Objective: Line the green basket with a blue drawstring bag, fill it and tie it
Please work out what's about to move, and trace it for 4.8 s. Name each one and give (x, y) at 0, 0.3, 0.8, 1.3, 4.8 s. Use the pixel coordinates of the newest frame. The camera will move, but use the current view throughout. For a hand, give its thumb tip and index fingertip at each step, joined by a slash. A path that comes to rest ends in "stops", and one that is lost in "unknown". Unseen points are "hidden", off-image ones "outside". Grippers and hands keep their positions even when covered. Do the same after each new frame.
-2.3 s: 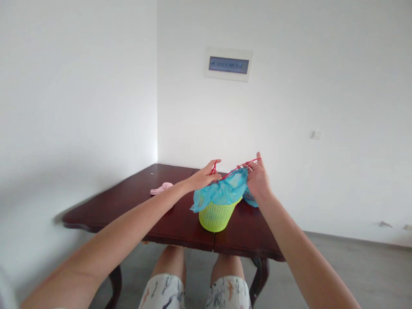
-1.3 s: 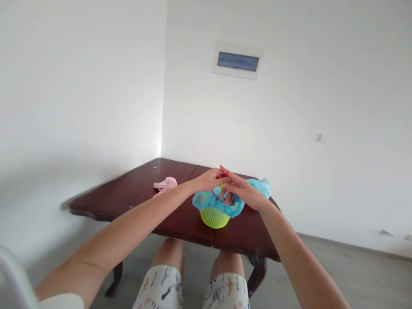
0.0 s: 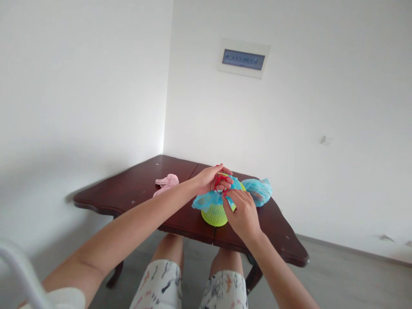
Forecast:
blue drawstring bag: (216, 197) (224, 196) (232, 198) (224, 191) hidden
green plastic basket: (215, 213) (215, 213) (215, 213) (215, 213) (223, 206)
pink cloth: (167, 184) (167, 184) (167, 184) (167, 184) (217, 176)
left hand: (225, 164)/(230, 175) (237, 177)/(236, 184) (235, 189)/(238, 200) unknown
right hand: (224, 198)/(222, 199) (235, 189)/(234, 181) unknown

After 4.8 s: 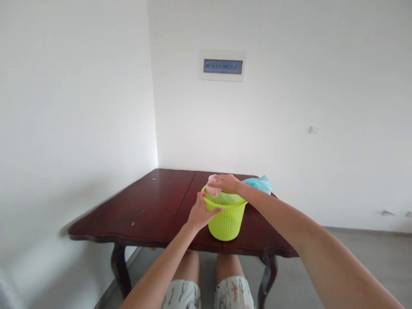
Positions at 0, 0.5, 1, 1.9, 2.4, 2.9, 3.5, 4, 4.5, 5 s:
blue drawstring bag: (259, 185) (259, 185) (259, 185) (259, 185) (259, 185) (260, 190) (262, 206) (253, 200) stops
green plastic basket: (225, 213) (226, 210) (224, 208) (221, 197) stops
pink cloth: (214, 185) (219, 183) (224, 180) (173, 201) (163, 199) stops
left hand: (221, 210)/(207, 200) (227, 211)/(211, 199) (223, 207)/(210, 197) (171, 206)/(169, 192) (177, 210)/(178, 205) (178, 210)/(178, 212) (186, 217)/(187, 217) (186, 219)/(187, 220) (242, 236)/(239, 220) (240, 225)/(241, 232)

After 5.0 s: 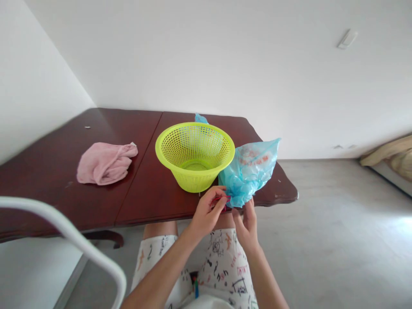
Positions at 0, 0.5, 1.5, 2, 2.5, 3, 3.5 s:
blue drawstring bag: (251, 169) (249, 174) (246, 195) (235, 206) (230, 216) (234, 206) (254, 214)
right hand: (235, 207)/(233, 198) (241, 197)/(239, 204) (253, 187)/(252, 195) (274, 182)/(279, 182) (257, 204)/(257, 198) (277, 205)/(275, 193) (302, 195)/(299, 192)

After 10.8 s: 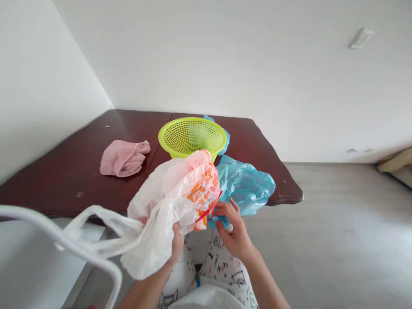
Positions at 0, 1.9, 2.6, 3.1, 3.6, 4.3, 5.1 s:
blue drawstring bag: (243, 185) (255, 181) (251, 182) (227, 186) (242, 191) (259, 182) (256, 177)
white plastic bag with orange print: (174, 204) hidden (149, 131) stops
right hand: (219, 220)/(212, 215) (238, 187)/(238, 184) (242, 190)/(245, 181) (252, 183)/(253, 177) (259, 186)/(263, 178) (271, 173)/(277, 165) (267, 173)/(274, 169)

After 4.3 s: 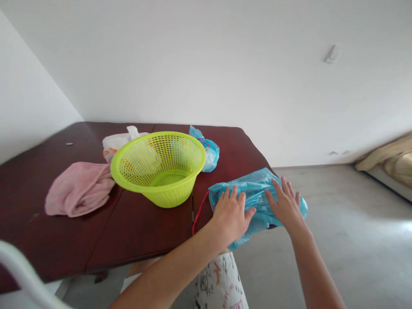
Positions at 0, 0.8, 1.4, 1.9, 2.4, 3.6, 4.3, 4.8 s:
blue drawstring bag: (208, 153) (208, 153) (208, 153) (208, 153) hidden outside hidden hidden
blue drawstring bag: (255, 203) (251, 194) (249, 193) (255, 194) stops
left hand: (253, 208)/(241, 194) (246, 197)/(234, 176) (239, 197)/(228, 179) (230, 192)/(232, 192) (227, 192)/(230, 193) (197, 262)/(202, 235) unknown
right hand: (267, 192)/(272, 181) (261, 189)/(268, 183) (263, 187)/(266, 181) (223, 161)/(229, 154) unknown

